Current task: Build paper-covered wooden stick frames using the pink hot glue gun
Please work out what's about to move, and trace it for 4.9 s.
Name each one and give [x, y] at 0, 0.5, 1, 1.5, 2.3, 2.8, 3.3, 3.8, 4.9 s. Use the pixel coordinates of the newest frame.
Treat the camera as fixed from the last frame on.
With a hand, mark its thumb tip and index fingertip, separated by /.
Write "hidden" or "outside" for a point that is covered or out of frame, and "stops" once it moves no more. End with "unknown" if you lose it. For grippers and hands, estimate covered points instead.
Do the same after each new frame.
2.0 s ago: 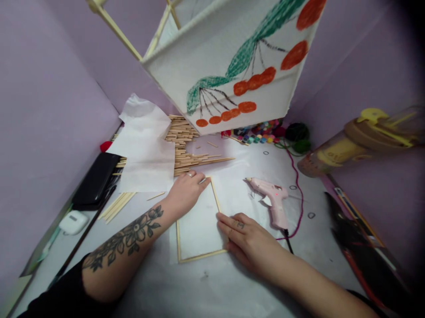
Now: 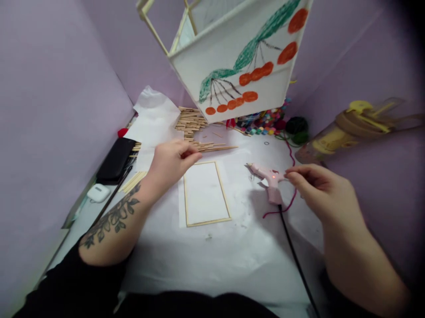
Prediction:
pink hot glue gun: [271, 180] [271, 180] [271, 177] [316, 160] [384, 161] [325, 162] [276, 159] [286, 158] [276, 165]
magenta yarn strand: [294, 184] [294, 184] [294, 184] [294, 184] [292, 142] [277, 144] stops
long wooden stick: [185, 197] [185, 197] [185, 197] [185, 197] [185, 197] [185, 197] [185, 197] [185, 197] [200, 200]
paper sheet with stick frame: [205, 193] [205, 193] [205, 193] [205, 193] [205, 193] [205, 193] [205, 193] [205, 193] [221, 199]
left hand: [200, 155]/[196, 157] [182, 181]/[175, 188] [179, 181]/[173, 187] [183, 183]/[178, 188] [299, 130]/[306, 120] [222, 171]/[216, 179] [179, 186]/[176, 191] [181, 189]/[178, 194] [200, 203]/[201, 184]
right hand: [285, 175]/[283, 176] [274, 186]/[287, 202] [267, 180]/[273, 192] [318, 167]/[304, 169] [402, 176]/[367, 167] [336, 168]/[312, 161] [275, 158]/[269, 157] [276, 160]/[270, 159] [272, 168]/[264, 164]

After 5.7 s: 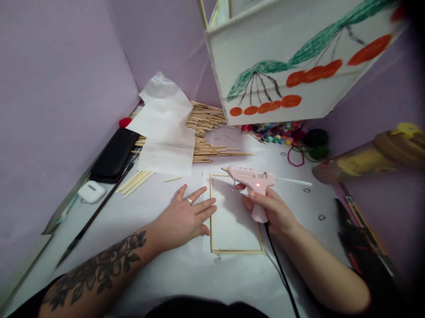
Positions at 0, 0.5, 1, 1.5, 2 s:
pink hot glue gun: [254, 181] [250, 187] stops
left hand: [211, 231]/[217, 210] [210, 230]/[217, 210] [213, 232]/[220, 212] [219, 238]/[217, 212] [218, 232]/[219, 212]
right hand: [247, 192]/[238, 188] [240, 199]/[235, 195] stops

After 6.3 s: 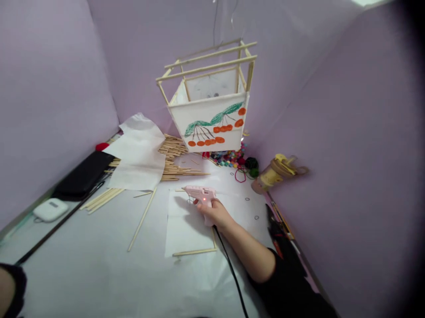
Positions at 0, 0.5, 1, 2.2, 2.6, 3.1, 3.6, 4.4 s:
pink hot glue gun: [203, 197] [206, 197] [207, 196] [194, 198] stops
right hand: [199, 205]/[196, 203] [197, 205]/[195, 204] [199, 203]/[197, 203] [185, 206]/[192, 211] stops

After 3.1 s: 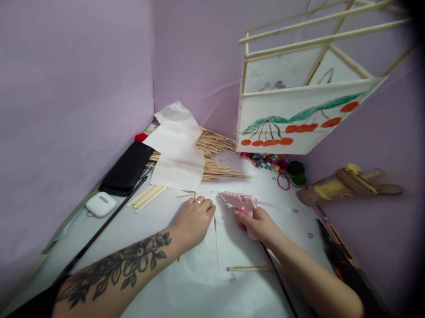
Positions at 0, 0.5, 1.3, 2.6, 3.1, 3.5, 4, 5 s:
pink hot glue gun: [242, 204] [241, 203] [240, 202] [242, 206] [243, 210] [243, 212] [244, 214] [250, 228]
right hand: [234, 213]/[241, 220] [233, 212]/[238, 219] [232, 211]/[238, 221] [233, 215]/[241, 225] [235, 219]/[242, 228] [236, 221]/[242, 229] [238, 224]/[238, 227] [243, 238]/[237, 231]

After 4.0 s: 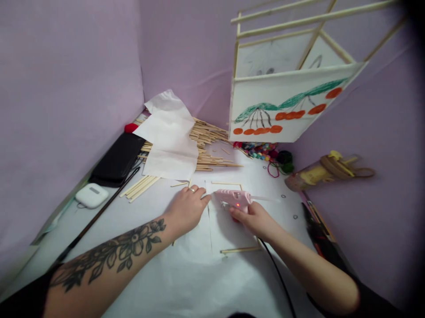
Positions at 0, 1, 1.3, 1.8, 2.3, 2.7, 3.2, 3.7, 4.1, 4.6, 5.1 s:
pink hot glue gun: [236, 201] [241, 212] [243, 217] [245, 226] [249, 232] [248, 232] [248, 234] [249, 236] [250, 240] [252, 248] [256, 257]
right hand: [229, 209]/[230, 213] [234, 221]/[229, 216] [236, 226]/[229, 213] [238, 236]/[230, 220] [242, 243]/[234, 230] [242, 246]/[236, 234] [241, 245]/[234, 232] [242, 248]/[233, 234] [244, 253]/[237, 242] [247, 264]/[238, 251] [250, 273]/[238, 256]

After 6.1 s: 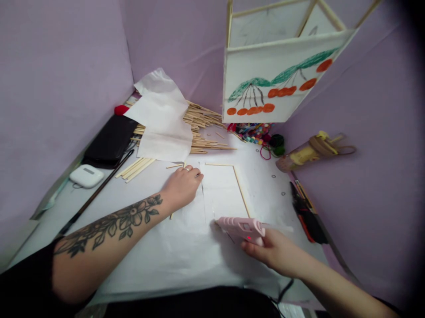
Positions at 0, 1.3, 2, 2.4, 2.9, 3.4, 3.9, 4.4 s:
pink hot glue gun: [246, 229] [268, 173] [268, 176] stops
long wooden stick: [171, 216] [171, 216] [186, 199] [207, 204] [213, 198] [212, 195] stops
left hand: [192, 182]/[202, 178] [185, 180]/[182, 178] [193, 184]/[187, 180] [212, 188]/[201, 194] [201, 187]/[203, 185] [199, 199]/[205, 188] stops
right hand: [241, 243]/[230, 231] [269, 168]/[266, 178] [271, 180]/[272, 191] [219, 252]/[206, 235] [224, 228]/[214, 221] [225, 220]/[214, 213] [224, 218]/[213, 211] [221, 219]/[233, 214]

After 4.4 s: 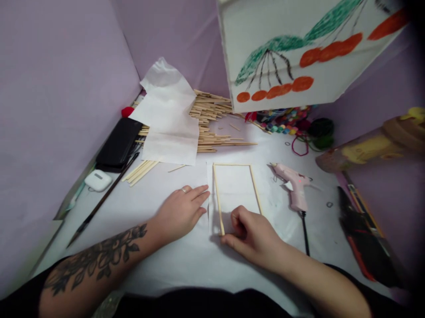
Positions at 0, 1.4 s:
left hand: [204, 208]/[210, 194] [212, 225]/[210, 226]
right hand: [225, 235]/[239, 231] [231, 240]/[219, 232]

